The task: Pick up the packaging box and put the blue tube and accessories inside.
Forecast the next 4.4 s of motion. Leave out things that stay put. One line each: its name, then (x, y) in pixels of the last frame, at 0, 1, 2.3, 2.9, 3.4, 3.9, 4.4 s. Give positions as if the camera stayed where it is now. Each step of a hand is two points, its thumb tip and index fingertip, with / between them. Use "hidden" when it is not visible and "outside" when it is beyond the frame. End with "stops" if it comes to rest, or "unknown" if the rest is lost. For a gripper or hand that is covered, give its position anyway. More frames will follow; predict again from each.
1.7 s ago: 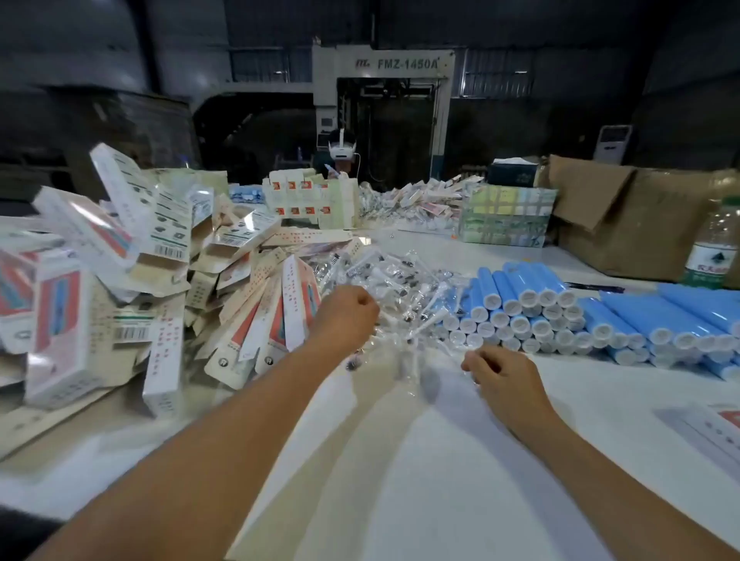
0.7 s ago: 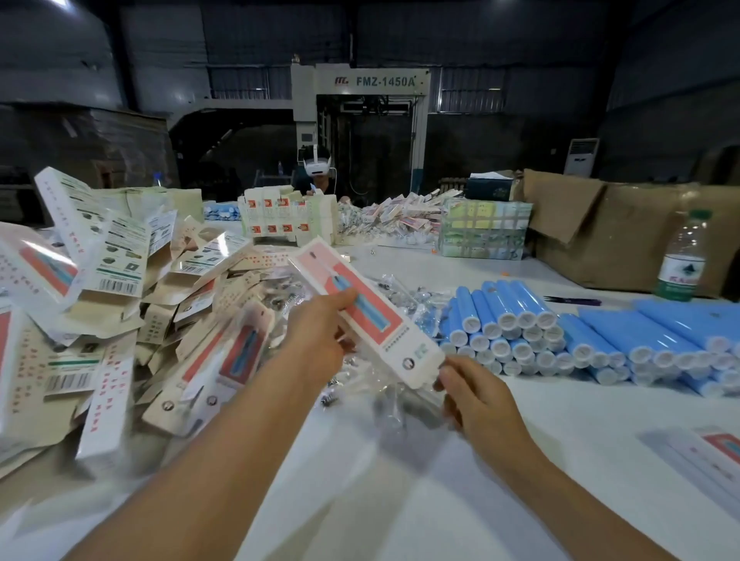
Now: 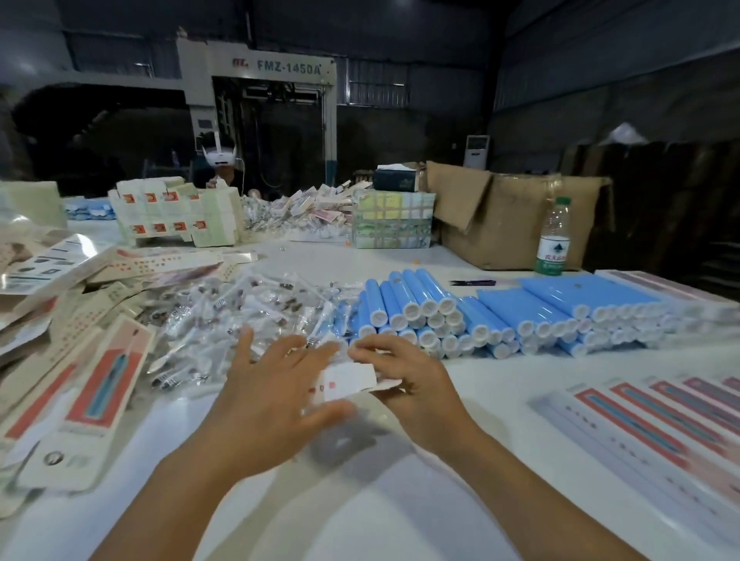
white and red toothbrush box: (324, 386) (268, 386) (239, 384) (243, 386) (286, 397) (281, 397) (289, 399)
wrapped white brush head: hidden hidden (352, 378) (395, 328) (390, 357) hidden hidden
left hand: (355, 405)/(338, 336) (349, 374)/(307, 344) (325, 369)/(286, 314) (329, 373)/(296, 318) (372, 398)/(342, 334) (360, 380)/(323, 325) (368, 411)/(327, 363)
right hand: (369, 388)/(350, 347) (427, 286)/(435, 282) (377, 373)/(364, 373) (413, 332)/(402, 327) (382, 358)/(375, 337) (388, 357)/(381, 351) (374, 363)/(382, 311)

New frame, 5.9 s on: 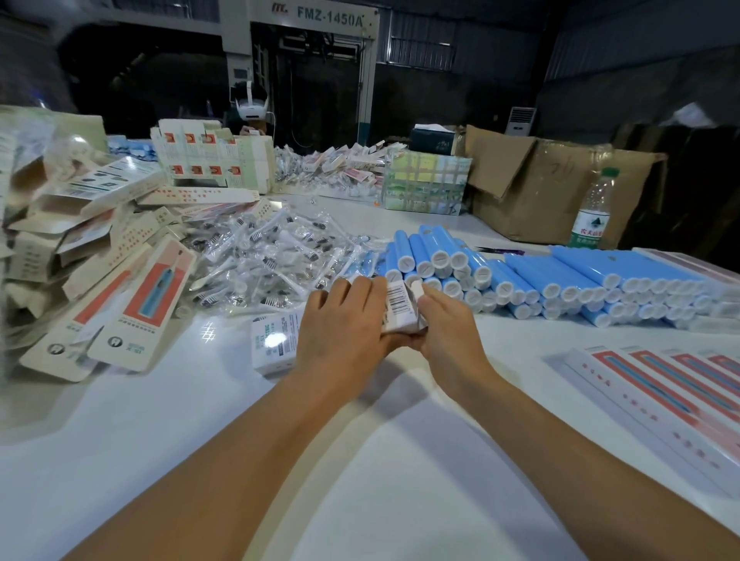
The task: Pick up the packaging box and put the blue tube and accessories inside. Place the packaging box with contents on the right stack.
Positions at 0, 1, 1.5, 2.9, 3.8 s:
white and red toothbrush box: (335, 327) (335, 332) (335, 328) (734, 421) hidden
left hand: (410, 335)/(368, 291) (398, 346)/(366, 296) (412, 321)/(375, 274) (339, 277)/(342, 275) (290, 267)/(304, 266)
right hand: (416, 308)/(395, 305) (412, 313)/(396, 281) (397, 277)/(379, 288) (689, 416)/(680, 380) (401, 348)/(396, 358)

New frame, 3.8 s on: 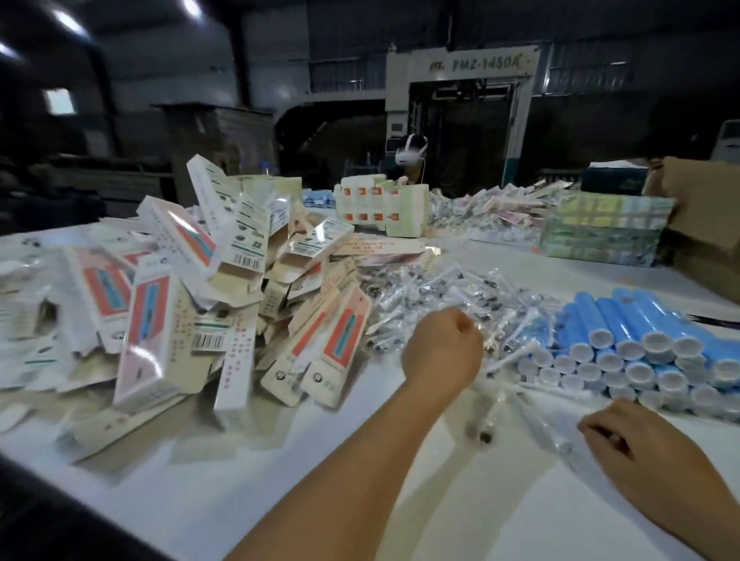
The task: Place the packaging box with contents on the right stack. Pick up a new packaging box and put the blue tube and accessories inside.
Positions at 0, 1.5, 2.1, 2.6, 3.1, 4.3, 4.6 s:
white and red toothbrush box: (339, 344) (552, 403) (543, 416) (530, 410) (555, 409) (459, 365) (460, 373)
blue tube: hidden hidden hidden (678, 322) outside hidden hidden
wrapped white brush head: (543, 426) (543, 426) (543, 426) (543, 426) (543, 426) (543, 426) (535, 397)
left hand: (467, 329)/(480, 330) (598, 414)/(567, 379) (616, 442)/(584, 357) (611, 448)/(573, 358) (631, 432)/(592, 347) (524, 357)/(489, 300) (528, 366)/(492, 307)
right hand: (593, 442)/(587, 456) (632, 407)/(622, 408) (711, 298)/(712, 287) (659, 317)/(681, 318) outside (563, 413)/(554, 403) (556, 427)/(530, 381)

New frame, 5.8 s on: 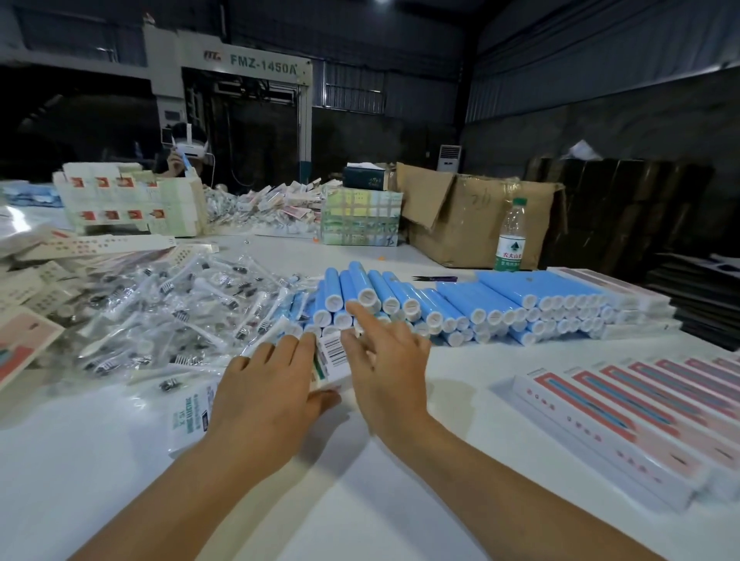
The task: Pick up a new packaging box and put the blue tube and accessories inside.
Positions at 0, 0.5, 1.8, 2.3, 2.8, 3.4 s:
white and red toothbrush box: (264, 389) (242, 386) (260, 397) (261, 388) (264, 382) (250, 387)
left hand: (343, 375)/(318, 315) (315, 360)/(283, 309) (344, 370)/(314, 312) (335, 371)/(302, 310) (325, 401)/(294, 341) (334, 359)/(299, 300)
right hand: (338, 324)/(338, 295) (350, 344)/(344, 356) (342, 342)/(334, 356) (345, 340)/(327, 339) (348, 352)/(334, 329) (340, 341)/(341, 353)

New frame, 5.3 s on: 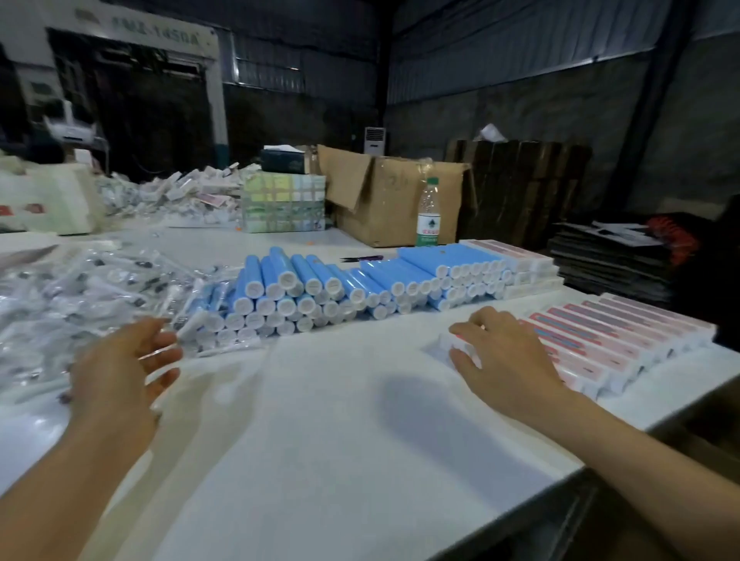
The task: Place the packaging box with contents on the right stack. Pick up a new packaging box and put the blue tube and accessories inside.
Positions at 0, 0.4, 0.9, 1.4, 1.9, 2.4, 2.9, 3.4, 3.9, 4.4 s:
white and red toothbrush box: (509, 370) (446, 368) stops
white and red toothbrush box: outside outside outside outside outside (256, 418) (220, 350) (170, 403) (173, 401) (176, 394)
blue tube: hidden hidden hidden hidden hidden hidden hidden hidden (284, 276) (314, 306)
left hand: (151, 314)/(171, 312) (149, 337)/(151, 335) outside outside outside (250, 383)/(284, 359) (262, 340)/(229, 296) (240, 377)/(216, 330) (240, 384)/(216, 334) (246, 363)/(215, 315)
right hand: (449, 342)/(445, 321) (264, 368)/(270, 389) (249, 391)/(254, 405) (253, 394)/(231, 405) (227, 380)/(216, 389) (259, 307)/(230, 337) (268, 315)/(260, 336) (280, 242)/(283, 251) (255, 250)/(263, 251) (312, 289)/(362, 255)

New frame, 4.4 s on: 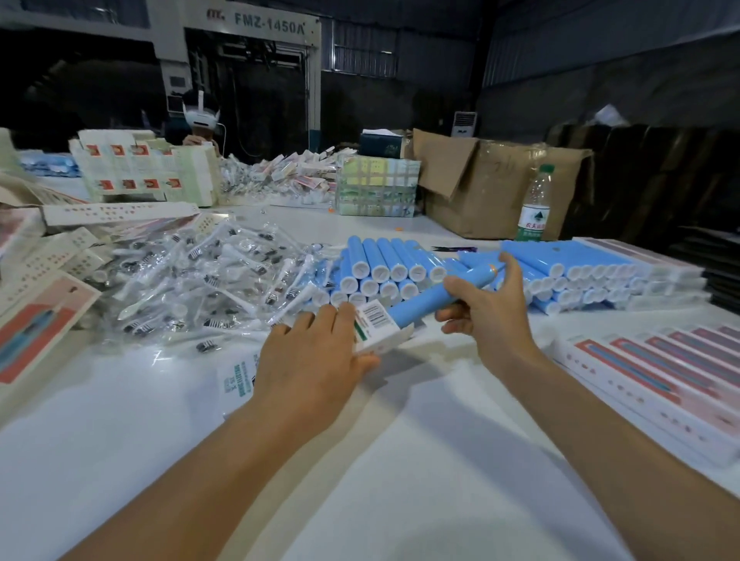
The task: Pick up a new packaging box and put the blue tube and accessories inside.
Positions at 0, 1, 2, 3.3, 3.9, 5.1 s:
white and red toothbrush box: (310, 359) (204, 307) (304, 348) (313, 356) (321, 361) (313, 353)
blue tube: hidden hidden hidden hidden (357, 263) (444, 309)
wrapped white brush head: hidden (279, 368) (413, 309) hidden hidden hidden
left hand: (378, 342)/(352, 291) (253, 279)/(215, 238) (373, 344)/(353, 286) (376, 357)/(360, 300) (370, 357)/(354, 298) (380, 353)/(358, 297)
right hand: (445, 276)/(498, 247) (289, 352)/(260, 343) (433, 291)/(436, 297) (414, 312)/(395, 287) (347, 241)/(346, 249) (453, 288)/(514, 266)

